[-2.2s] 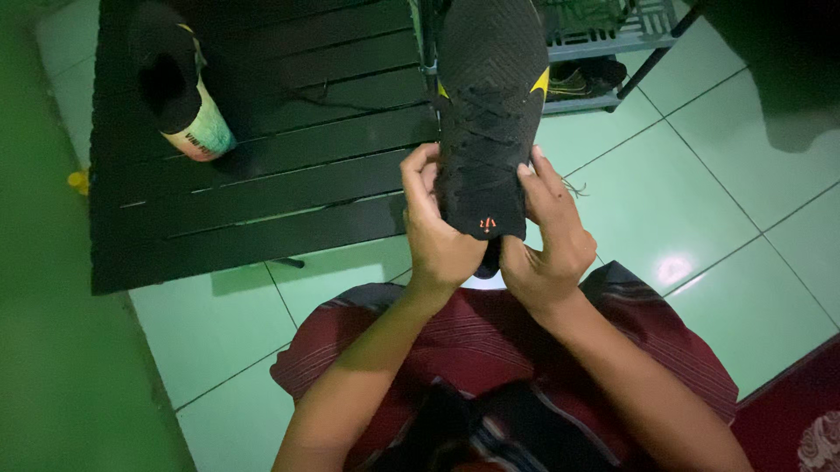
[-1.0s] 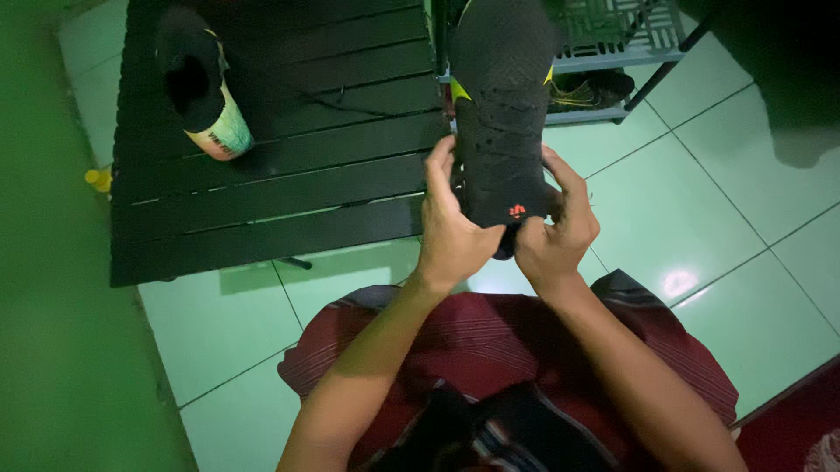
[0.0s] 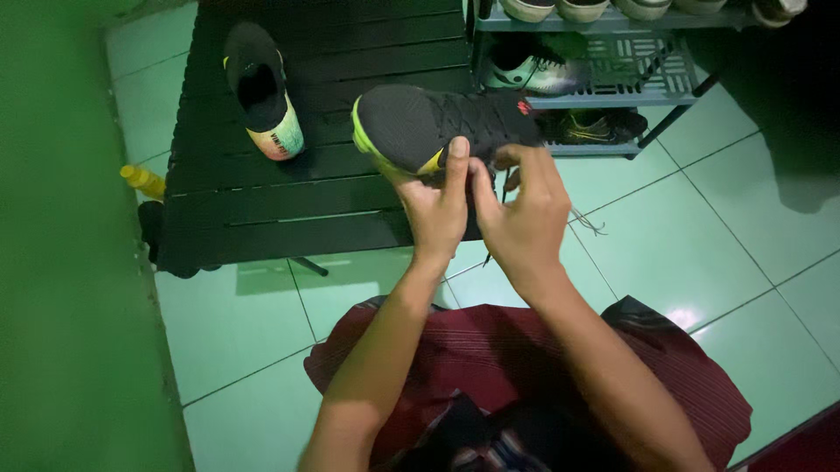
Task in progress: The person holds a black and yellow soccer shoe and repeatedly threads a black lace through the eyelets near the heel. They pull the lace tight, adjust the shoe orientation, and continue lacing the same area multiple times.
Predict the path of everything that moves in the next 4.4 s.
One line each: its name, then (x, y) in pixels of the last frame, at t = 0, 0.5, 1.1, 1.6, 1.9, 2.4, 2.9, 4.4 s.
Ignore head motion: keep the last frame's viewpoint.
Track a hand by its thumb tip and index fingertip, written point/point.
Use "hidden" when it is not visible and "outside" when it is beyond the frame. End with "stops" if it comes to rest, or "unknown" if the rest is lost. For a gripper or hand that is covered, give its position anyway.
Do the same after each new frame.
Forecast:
black and yellow soccer shoe: (444, 126) (415, 124) (635, 141) (787, 268) (773, 282) (795, 261) (678, 154) (304, 93)
black shoelace: (503, 177) (473, 174) (658, 206) (766, 293) (788, 305) (790, 287) (728, 221) (506, 153)
left hand: (460, 148)/(404, 126) (442, 145)/(370, 120) (642, 171)/(598, 125) (801, 238)/(764, 224) (792, 254)/(764, 248) (811, 238)/(795, 238) (660, 130)/(664, 145) (239, 88)/(312, 50)
right hand: (476, 170)/(497, 161) (484, 158)/(488, 165) (673, 192)/(653, 202) (784, 282)/(769, 285) (795, 297)/(802, 302) (794, 285)/(792, 287) (712, 215)/(692, 230) (612, 174)/(612, 198)

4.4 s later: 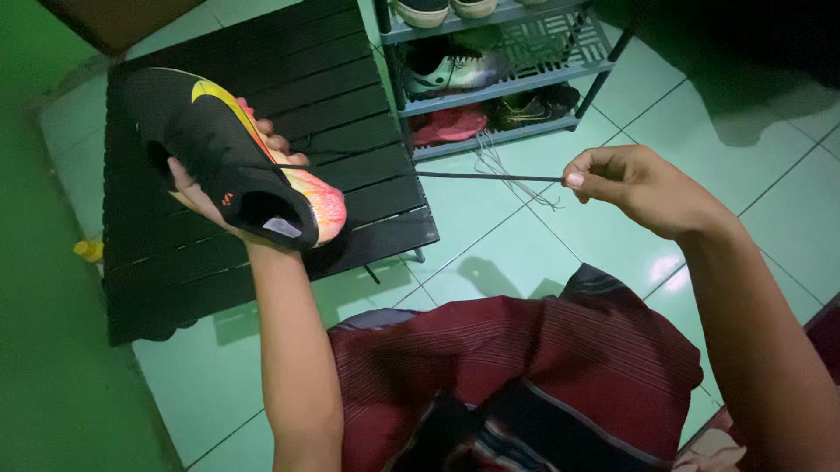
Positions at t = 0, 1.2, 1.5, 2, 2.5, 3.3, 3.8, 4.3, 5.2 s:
black and yellow soccer shoe: (234, 157) (303, 138) (325, 158) (302, 178) (302, 178) (339, 162) (349, 158) (362, 180) (408, 138)
black shoelace: (453, 176) (529, 107) (580, 101) (475, 164) (467, 138) (458, 58) (542, 84) (501, 131) (450, 190)
left hand: (168, 164)/(236, 109) (275, 153)/(271, 146) (282, 163)/(311, 158) (447, 162)/(472, 139) (452, 164)/(460, 157) (329, 208)/(303, 127) (357, 206)/(312, 140) (367, 231)/(324, 161) (438, 189)/(369, 169)
right hand: (564, 175)/(571, 197) (695, 106)/(692, 81) (666, 84)/(656, 92) (512, 152)/(519, 141) (503, 147)/(484, 130) outside/(561, 16) (661, 61)/(641, 44) unknown

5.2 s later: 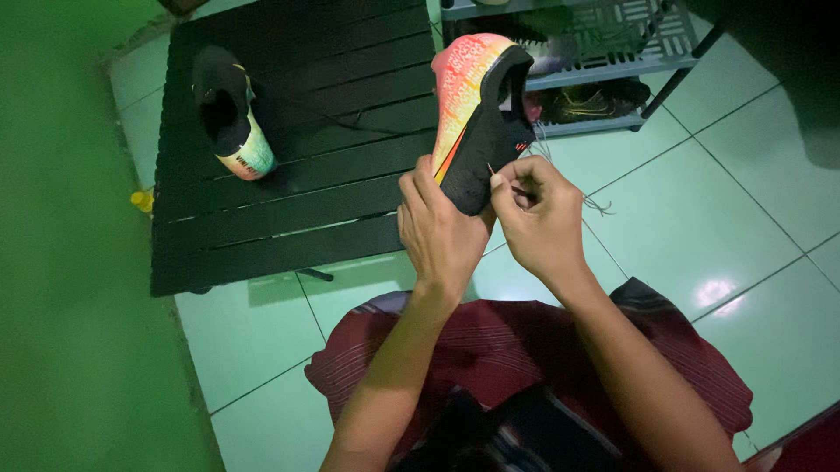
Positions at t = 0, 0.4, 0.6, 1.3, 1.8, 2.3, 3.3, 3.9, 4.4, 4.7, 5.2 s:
black and yellow soccer shoe: (478, 128) (490, 130) (493, 132) (503, 132) (503, 131) (502, 138) (502, 136) (513, 142) stops
black shoelace: (512, 186) (518, 190) (519, 191) (521, 182) (514, 180) (521, 183) (489, 222) (502, 204) (510, 194) stops
left hand: (498, 184)/(430, 156) (480, 196)/(432, 155) (480, 202)/(438, 157) (482, 202)/(443, 159) (475, 204)/(445, 161) (495, 207)/(455, 142) (492, 177)/(484, 153) (496, 180)/(487, 155) (487, 169)/(484, 153) stops
right hand: (495, 179)/(502, 182) (504, 185)/(518, 185) (505, 183)/(521, 182) (505, 176)/(520, 176) (501, 169)/(515, 169) (506, 165)/(513, 166) (500, 174)/(501, 171) (508, 175)/(507, 175) (493, 173)/(490, 172) stops

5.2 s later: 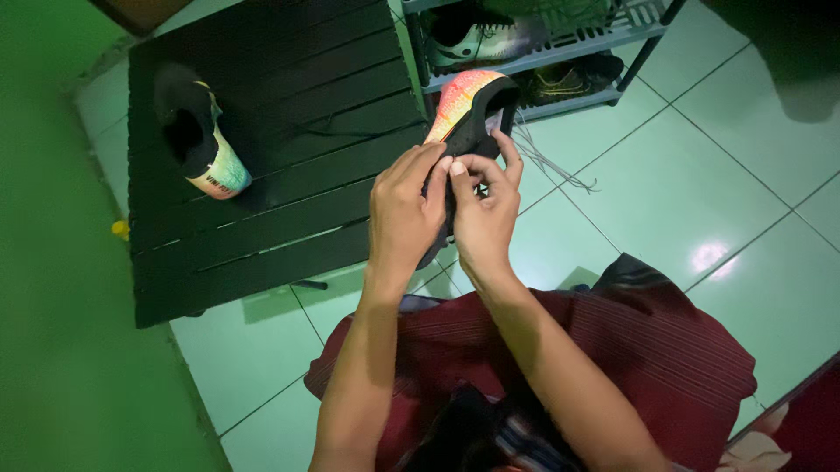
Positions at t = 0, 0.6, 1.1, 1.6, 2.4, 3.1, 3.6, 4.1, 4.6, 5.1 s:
black and yellow soccer shoe: (465, 131) (464, 130) (462, 128) (467, 125) (463, 130) (462, 126) (465, 131) (481, 129) (486, 124) (480, 122)
black shoelace: (478, 187) (474, 184) (473, 183) (478, 181) (476, 191) (472, 176) (478, 175) (491, 176) stops
left hand: (446, 163)/(441, 146) (440, 170)/(440, 147) (440, 173)/(441, 149) (447, 178)/(447, 150) (442, 174)/(440, 145) (444, 173)/(440, 143) (452, 173)/(443, 143) (470, 170)/(466, 145) stops
right hand: (456, 167)/(454, 166) (455, 159)/(457, 157) (458, 161)/(460, 158) (461, 158)/(464, 157) (463, 167)/(466, 168) (458, 167)/(465, 163) (464, 164)/(468, 162) (475, 159)/(471, 162) (478, 158)/(468, 164) (479, 153)/(474, 156)

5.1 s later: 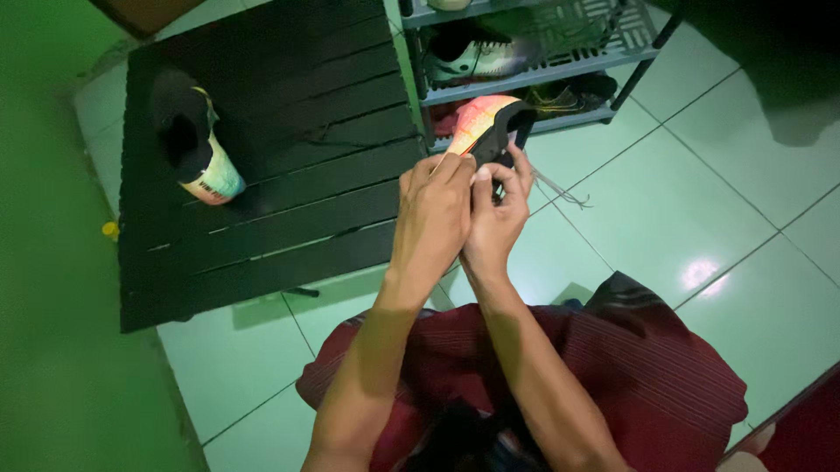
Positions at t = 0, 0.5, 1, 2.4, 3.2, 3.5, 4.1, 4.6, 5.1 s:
black and yellow soccer shoe: (483, 142) (466, 148) (462, 175) (451, 221) (507, 104) (519, 104) (487, 108) (477, 116) (465, 121)
black shoelace: (496, 191) (484, 189) (480, 215) (562, 146) (504, 122) (504, 122) (478, 157) (466, 195) (467, 184)
left hand: (470, 185)/(473, 161) (451, 181)/(454, 157) (447, 187)/(452, 160) (426, 266)/(442, 193) (493, 225)/(486, 194) (467, 200)/(491, 190) (423, 204)/(446, 180) (409, 204)/(436, 216) (396, 203)/(433, 180)
right hand: (480, 172)/(476, 174) (461, 172)/(467, 169) (463, 174)/(467, 147) (650, 74)/outside (517, 186)/(534, 143) (494, 191)/(536, 146) (485, 187)/(496, 160) (474, 193)/(485, 177) (464, 202)/(473, 200)

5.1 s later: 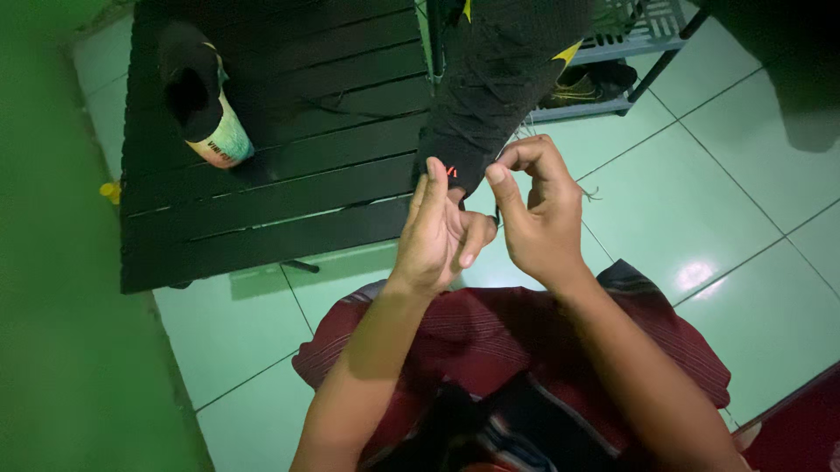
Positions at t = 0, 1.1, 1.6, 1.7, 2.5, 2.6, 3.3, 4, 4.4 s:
black and yellow soccer shoe: (499, 85) (516, 97) (508, 100) (507, 96) (491, 96) (495, 91) stops
black shoelace: (496, 151) (500, 133) (500, 142) (497, 128) (487, 153) (487, 130) (486, 169) (491, 164) (486, 169)
left hand: (421, 166)/(459, 147) (461, 175)/(487, 200) (454, 167)/(471, 194) (446, 170)/(472, 190) (446, 164)/(468, 186) (436, 166)/(464, 181) (432, 166)/(465, 178) (415, 154)/(455, 147) (410, 159)/(449, 160)
right hand: (492, 169)/(501, 168) (496, 167)/(503, 159) (507, 161)/(511, 152) (515, 157)/(523, 147) (498, 172)/(503, 159) (507, 164)/(514, 156) (497, 164)/(484, 176) (503, 173)/(494, 171) (493, 174)/(491, 173)

